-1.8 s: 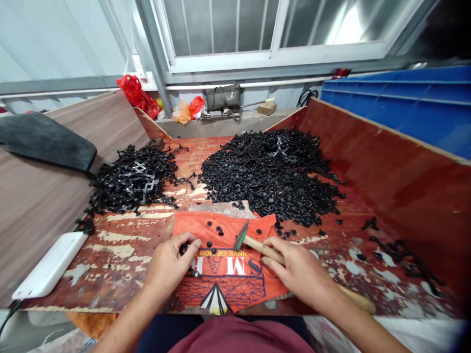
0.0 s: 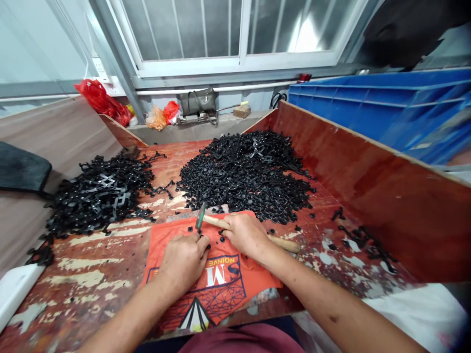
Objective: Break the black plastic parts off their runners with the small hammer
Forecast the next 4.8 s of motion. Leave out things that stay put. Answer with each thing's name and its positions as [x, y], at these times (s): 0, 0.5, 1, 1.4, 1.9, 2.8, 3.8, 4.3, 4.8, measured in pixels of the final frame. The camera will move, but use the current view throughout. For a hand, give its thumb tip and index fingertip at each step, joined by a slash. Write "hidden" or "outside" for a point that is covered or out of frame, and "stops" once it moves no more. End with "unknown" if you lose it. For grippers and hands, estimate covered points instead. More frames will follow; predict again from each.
small green-headed hammer with wooden handle: [224, 226] [218, 224] [252, 223] [264, 247] [283, 279] [240, 237] [192, 267] [186, 270] [194, 295]
black plastic runner strip: [205, 248] [156, 290] [184, 305] [211, 320] [207, 324] [148, 311] [145, 322] [140, 340] [158, 328]
left hand: [205, 248]/[203, 250] [161, 277]/[168, 273] unknown
right hand: [225, 230]/[227, 231] [219, 229]/[219, 231] [249, 227]/[249, 231] [263, 253]/[265, 258] [290, 281]/[289, 291] [236, 242]/[239, 247] [197, 266]/[197, 272] [186, 280]/[185, 288] [200, 304]/[199, 314]

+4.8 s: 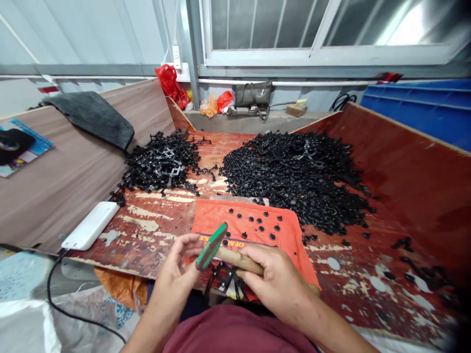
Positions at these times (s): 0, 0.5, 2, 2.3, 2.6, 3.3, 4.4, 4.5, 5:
small green-headed hammer with wooden handle: [243, 262] [252, 287] [264, 252] [264, 248] [253, 247] [253, 251] [269, 269] [269, 269] [266, 243]
black plastic runner strip: [213, 275] [210, 262] [217, 244] [218, 243] [216, 243] [218, 243] [223, 226] stops
left hand: [213, 257]/[205, 240] [217, 246]/[215, 260] [218, 241]/[211, 252] [221, 239]/[213, 252] [221, 239]/[215, 253] [220, 239]/[217, 253] [232, 228]/[223, 224] stops
right hand: [246, 271]/[248, 278] [255, 291]/[235, 281] [271, 257]/[254, 246] [273, 254]/[256, 231] [266, 255]/[250, 232] [263, 259]/[248, 234] [281, 280]/[261, 255] [281, 280]/[261, 254] [276, 248]/[258, 226]

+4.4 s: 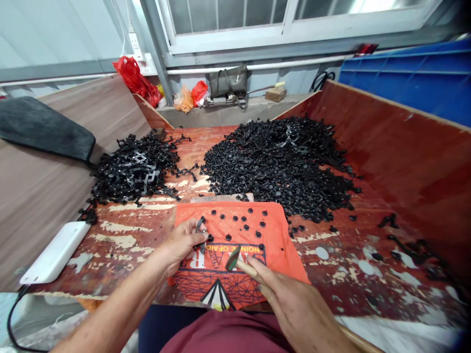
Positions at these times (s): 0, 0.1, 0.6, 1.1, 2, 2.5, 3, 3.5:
small green-headed hammer with wooden handle: [254, 274] [254, 274] [245, 248] [245, 243] [266, 243] [276, 242] [261, 227] [241, 207]
black plastic runner strip: [202, 233] [203, 234] [203, 232] [200, 233] [194, 209] [203, 203] [203, 205] [203, 201]
left hand: [211, 234]/[203, 230] [211, 234]/[204, 230] [211, 236]/[205, 232] [210, 237]/[205, 233] [205, 216]/[196, 206] [208, 208]/[203, 201] [210, 209]/[204, 202] [211, 206]/[203, 198]
right hand: [267, 283]/[244, 259] [267, 283]/[245, 258] [256, 253]/[236, 230] [244, 249]/[229, 223] [270, 247]/[252, 225] [283, 247]/[264, 227] [264, 230]/[249, 213] [242, 211]/[232, 193]

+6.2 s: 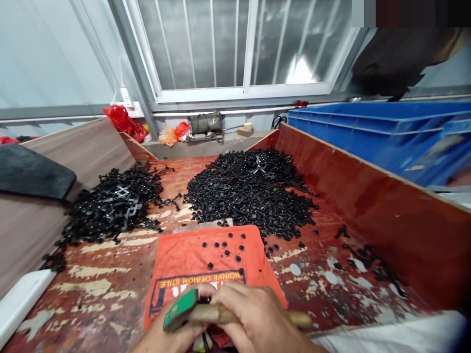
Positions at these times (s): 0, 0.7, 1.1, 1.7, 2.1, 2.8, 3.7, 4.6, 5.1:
small green-headed hammer with wooden handle: [217, 315] [249, 328] [250, 330] [255, 311] [255, 311] [234, 270] [232, 272] [262, 275] [254, 288]
black plastic runner strip: hidden [196, 259] [196, 263] [195, 263] [196, 266] [195, 265] [196, 268] [196, 279] [190, 289]
right hand: [223, 318]/[198, 301] [252, 334]/[233, 316] [255, 335]/[237, 324] [262, 320]/[238, 296] [258, 317]/[238, 301] [244, 277]/[224, 253] [242, 275]/[223, 248] [255, 276]/[245, 251] [249, 292]/[239, 284]

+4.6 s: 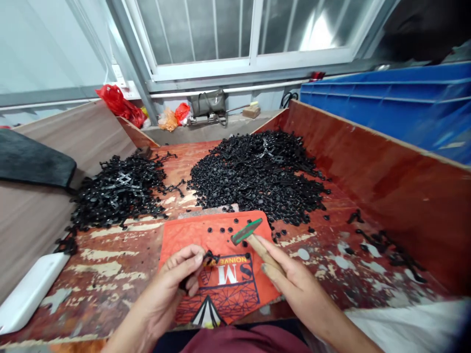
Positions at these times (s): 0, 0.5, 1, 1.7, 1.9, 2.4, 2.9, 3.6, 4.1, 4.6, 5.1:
small green-headed hammer with wooden handle: [269, 260] [261, 272] [239, 271] [247, 272] [250, 271] [251, 267] [264, 274] [253, 273] [248, 269] [249, 278] [250, 275]
black plastic runner strip: [202, 264] [196, 273] [213, 284] [223, 307] [226, 308] [213, 301] [198, 271] [206, 272] [204, 275] stops
left hand: [201, 255]/[201, 261] [194, 269]/[195, 275] [206, 286]/[209, 288] [216, 301]/[216, 321] [217, 299]/[217, 318] [202, 296]/[202, 304] [203, 272]/[206, 271] [200, 277]/[211, 269] [206, 274]/[213, 277] [205, 276]/[209, 281] [206, 275]/[210, 281]
right hand: [262, 261]/[252, 236] [257, 276]/[245, 268] [216, 288]/[218, 280] [230, 314]/[234, 307] [229, 315]/[235, 302] [225, 280]/[224, 282] [256, 282]/[252, 284] [258, 275]/[237, 258] [255, 272]/[233, 255] [258, 281]/[236, 262] [256, 284]/[237, 259]

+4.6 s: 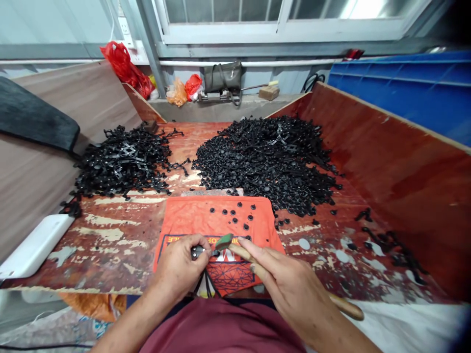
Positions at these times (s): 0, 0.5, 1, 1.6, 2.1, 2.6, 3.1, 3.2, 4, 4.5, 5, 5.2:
small green-headed hammer with wooden handle: [250, 259] [252, 256] [252, 256] [270, 257] [265, 261] [248, 260] [277, 252] [278, 250] [262, 252] [261, 251] [257, 256] [250, 256]
black plastic runner strip: [202, 252] [201, 253] [201, 255] [203, 252] [202, 252] [202, 254] [207, 246] [207, 247] [224, 260] [219, 258] [214, 267] [221, 264]
left hand: [205, 252]/[208, 257] [206, 251]/[209, 256] [204, 252]/[208, 257] [203, 245]/[198, 253] [209, 250]/[207, 255] [206, 251]/[207, 255] [208, 244]/[204, 250] [208, 242]/[203, 250] [219, 260]/[213, 269] [212, 257]/[208, 260] [206, 265]/[205, 264] [212, 261]/[207, 267]
right hand: [259, 262]/[238, 242] [256, 265]/[240, 239] [255, 266]/[238, 238] [267, 256]/[254, 233] [267, 261]/[250, 235] [257, 271]/[237, 244] [266, 254]/[255, 237] [262, 252]/[256, 248] [225, 271]/[234, 261] [230, 266]/[234, 244] [227, 274]/[231, 258] [218, 279]/[230, 264]

